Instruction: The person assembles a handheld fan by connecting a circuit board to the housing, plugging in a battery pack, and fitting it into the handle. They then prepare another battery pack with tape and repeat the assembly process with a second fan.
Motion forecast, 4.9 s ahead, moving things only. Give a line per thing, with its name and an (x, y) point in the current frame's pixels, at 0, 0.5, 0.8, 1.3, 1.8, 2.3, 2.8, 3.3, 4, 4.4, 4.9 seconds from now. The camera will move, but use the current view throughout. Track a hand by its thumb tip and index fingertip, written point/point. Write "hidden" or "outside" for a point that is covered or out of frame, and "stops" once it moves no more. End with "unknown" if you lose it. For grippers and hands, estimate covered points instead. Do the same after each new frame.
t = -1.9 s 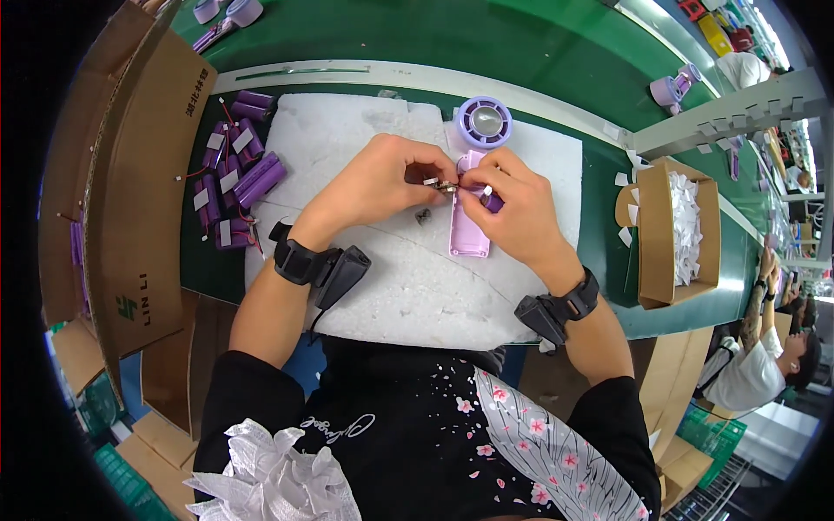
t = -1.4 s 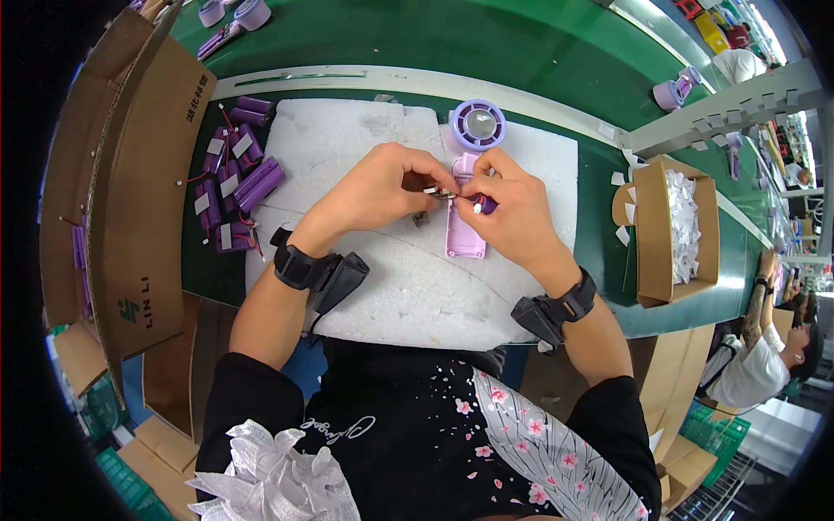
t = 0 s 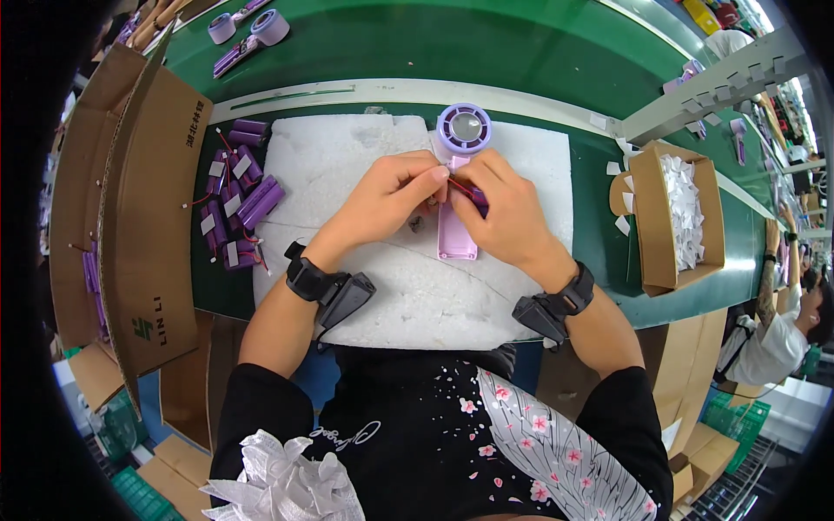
small green circuit board: (440, 182) (437, 182) (437, 174) (436, 171) (438, 170) (439, 168) (453, 178) (459, 172) (464, 173) stops
purple battery pack with wires: (478, 198) (495, 197) (490, 204) (493, 201) (495, 203) (492, 203) (490, 216) stops
left hand: (448, 178)/(437, 200) (433, 205)/(437, 185) (434, 198)/(439, 173) (439, 199)/(434, 168) (438, 197)/(434, 167) (439, 196)/(437, 166) (435, 197)/(453, 164) (438, 186)/(454, 158) (435, 184)/(451, 166) stops
right hand: (459, 194)/(458, 182) (463, 193)/(463, 186) (464, 203)/(463, 196) (466, 199)/(466, 192) (466, 200)/(467, 194) (467, 198)/(469, 194) (463, 199)/(470, 192) (459, 193)/(462, 158) (460, 187)/(467, 157) stops

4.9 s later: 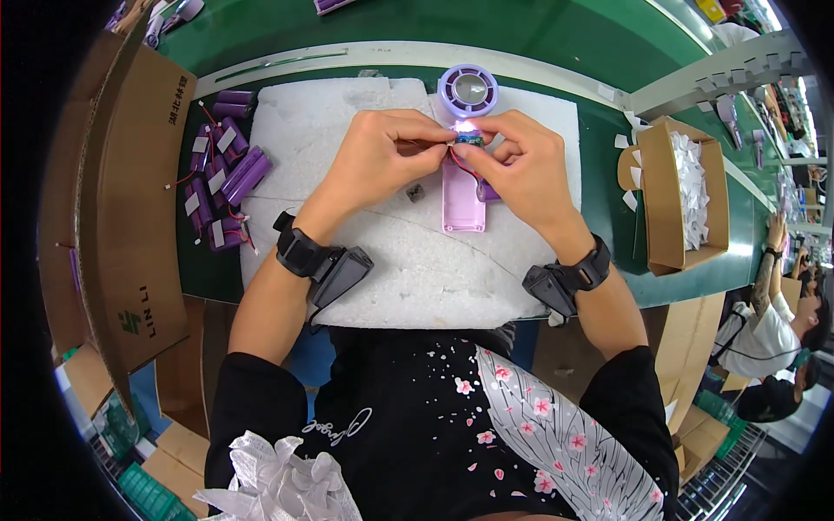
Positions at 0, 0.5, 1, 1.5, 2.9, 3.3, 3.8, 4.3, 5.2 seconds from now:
lilac handheld fan housing: (465, 151) (465, 151) (465, 151) (465, 151) (451, 136) (451, 134) (458, 135) (462, 135) (471, 144)
small green circuit board: (468, 137) (471, 150) (474, 150) (472, 154) (464, 137) (468, 137) (473, 136) (475, 135) (477, 145)
purple battery pack with wires: (489, 189) (489, 189) (489, 189) (489, 189) (487, 199) (470, 192) (465, 183) (465, 181) (476, 191)
left hand: (436, 151)/(451, 132) (442, 160)/(463, 130) (444, 154)/(466, 129) (443, 162)/(474, 140) (443, 150)/(462, 120) (434, 146)/(459, 121) (438, 143)/(458, 122) (438, 146)/(457, 122) (451, 181)/(466, 130)
right hand: (465, 150)/(472, 124) (476, 153)/(480, 135) (477, 154)/(480, 134) (482, 187)/(489, 167) (499, 244)/(467, 161) (476, 227)/(462, 161) (470, 221)/(466, 165) (468, 216)/(475, 179) (461, 160)/(473, 148)

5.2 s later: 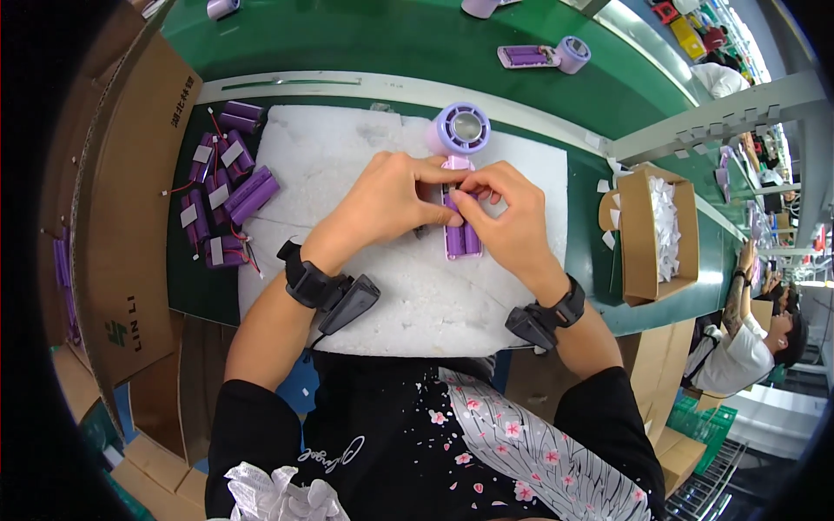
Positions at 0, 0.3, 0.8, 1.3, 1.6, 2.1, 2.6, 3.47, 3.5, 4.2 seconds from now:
lilac handheld fan housing: (460, 182) (466, 181) (482, 144) (481, 28) stops
small green circuit board: (461, 183) (462, 186) (480, 144) (481, 24) stops
purple battery pack with wires: (461, 228) (467, 224) (484, 180) (474, 45) stops
purple battery pack with wires: (236, 154) (236, 154) (236, 154) (236, 154) (234, 146) (231, 132) (477, 153) (468, 132) (474, 136) (467, 150)
left hand: (445, 219)/(462, 171) (448, 220)/(466, 174) (456, 186)/(467, 138) (401, 129)/(393, 96) (271, 68)/(238, 54) (232, 82)/(223, 92) (469, 151)/(467, 118) (471, 143)/(476, 117) (470, 142)/(477, 119) (478, 152)/(491, 127)
right hand: (457, 200)/(469, 188) (467, 213)/(469, 196) (476, 217)/(474, 162) (461, 166)/(460, 156) (455, 158)/(456, 152) (440, 156)/(447, 133) (441, 159)/(463, 123) (489, 150)/(481, 156) (486, 153)/(478, 162) (476, 161)/(460, 179)

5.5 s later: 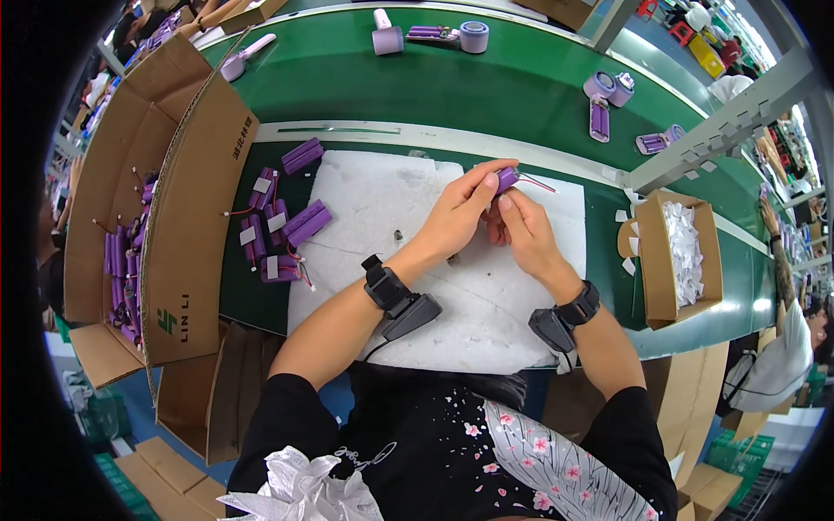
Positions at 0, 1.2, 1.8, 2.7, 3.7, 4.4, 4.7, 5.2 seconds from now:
purple battery pack with wires: (499, 184) (498, 183) (483, 188) (488, 177) (486, 183) (422, 149) (439, 158) (485, 198)
white tape backing paper: hidden hidden hidden (490, 197) (494, 202) (573, 155) hidden hidden
left hand: (493, 174)/(514, 166) (494, 177)/(514, 166) (493, 194)/(504, 165) (485, 174)/(496, 163) (493, 177)/(500, 166) (421, 134)/(426, 120) (436, 141)/(440, 127) (485, 170)/(498, 175)
right hand: (504, 195)/(489, 214) (500, 195)/(487, 211) (494, 191)/(483, 206) (501, 205)/(495, 221) (493, 205)/(494, 220) (557, 170)/(549, 167) (528, 160)/(531, 144) (513, 183)/(500, 172)

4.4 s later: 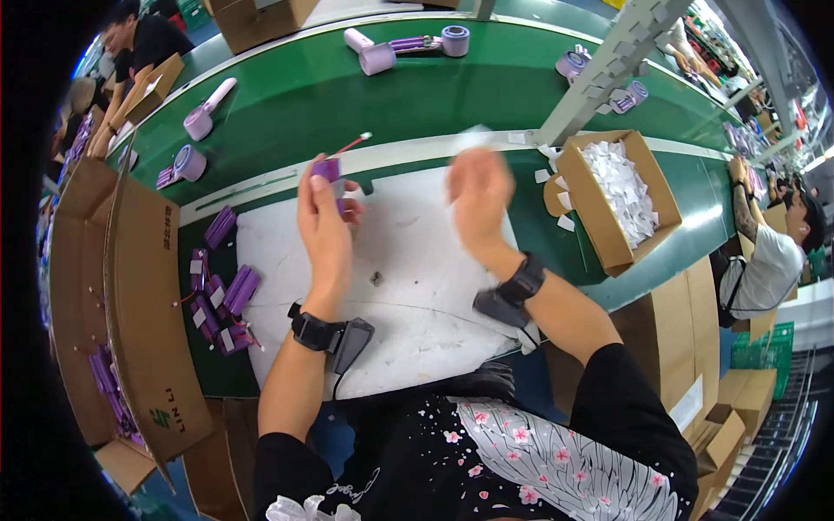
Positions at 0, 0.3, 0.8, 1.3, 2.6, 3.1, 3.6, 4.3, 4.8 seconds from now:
purple battery pack with wires: (327, 186) (346, 189) (402, 211) (397, 194) (405, 194) (402, 195) (401, 229) (393, 221) (434, 233)
lilac handheld fan housing: (208, 108) (208, 108) (208, 108) (208, 108) (208, 108) (208, 108) (268, 75) (305, 31) (361, 189)
left hand: (319, 174)/(325, 156) (336, 175)/(340, 158) (389, 186)/(408, 184) (380, 196)/(394, 182) (389, 207)/(398, 182) (388, 209)/(393, 181) (297, 79)/(274, 58) (291, 31)/(279, 14) (316, 122)/(319, 124)
right hand: (462, 159)/(454, 159) (433, 159)/(433, 141) (424, 187)/(411, 180) (426, 181)/(421, 180) (434, 173)/(434, 173) (430, 169)/(419, 171) (398, 175)/(389, 192) (396, 169)/(380, 185) (398, 180)/(389, 190)

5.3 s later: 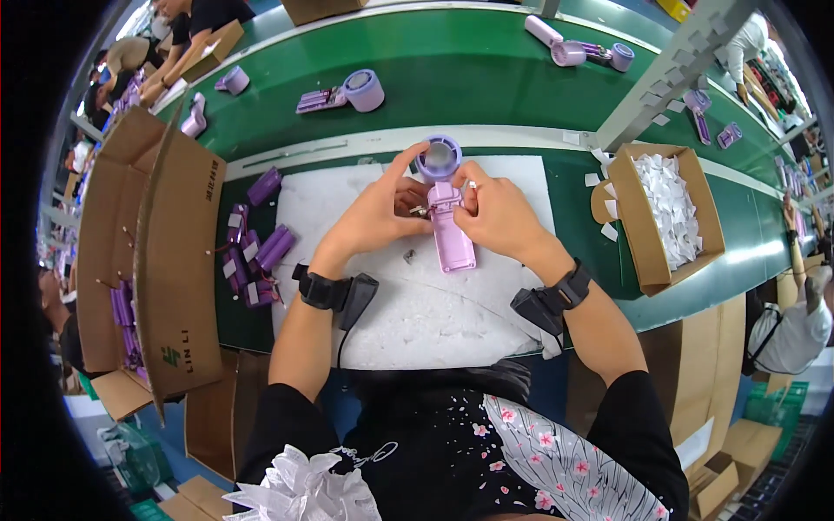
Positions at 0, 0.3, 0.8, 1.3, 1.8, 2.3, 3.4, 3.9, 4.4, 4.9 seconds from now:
purple battery pack with wires: (473, 208) (479, 219) (474, 219) (472, 225) (476, 221) (481, 217) (485, 216) (481, 217) (479, 230) (479, 234)
small green circuit board: (420, 211) (429, 211) (439, 210) (437, 217) (438, 214) hidden (436, 199) (438, 198) (451, 192) (461, 197)
left hand: (435, 222)/(430, 160) (430, 223)/(435, 201) (437, 222)/(442, 208) (427, 227)/(439, 218) (451, 225)/(446, 219) (449, 195)/(439, 215) (431, 223)/(445, 198) (433, 216)/(442, 188) (435, 207)/(453, 181) (438, 210)/(448, 192)
right hand: (464, 212)/(459, 186) (459, 215)/(453, 200) (458, 220)/(461, 213) (463, 225)/(461, 213) (464, 220)/(464, 206) (456, 210)/(455, 202) (455, 223)/(455, 216) (456, 220)/(456, 213) (460, 209)/(462, 195) (459, 210)/(465, 182)

